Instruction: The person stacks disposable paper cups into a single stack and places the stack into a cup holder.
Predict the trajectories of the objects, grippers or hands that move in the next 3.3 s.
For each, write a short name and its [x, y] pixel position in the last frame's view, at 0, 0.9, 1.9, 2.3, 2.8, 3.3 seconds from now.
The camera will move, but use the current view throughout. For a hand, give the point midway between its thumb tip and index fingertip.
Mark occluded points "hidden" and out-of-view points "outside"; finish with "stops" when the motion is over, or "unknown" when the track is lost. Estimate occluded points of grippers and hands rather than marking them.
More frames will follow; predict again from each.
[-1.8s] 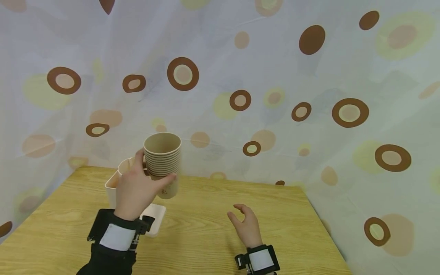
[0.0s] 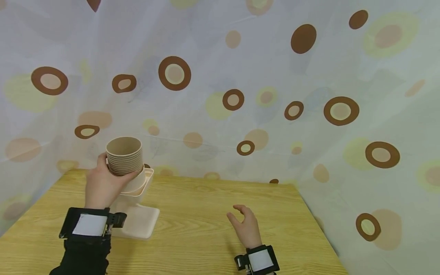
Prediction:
left hand: [133, 161] [128, 153] [135, 161] [136, 161] [136, 158] [135, 156]

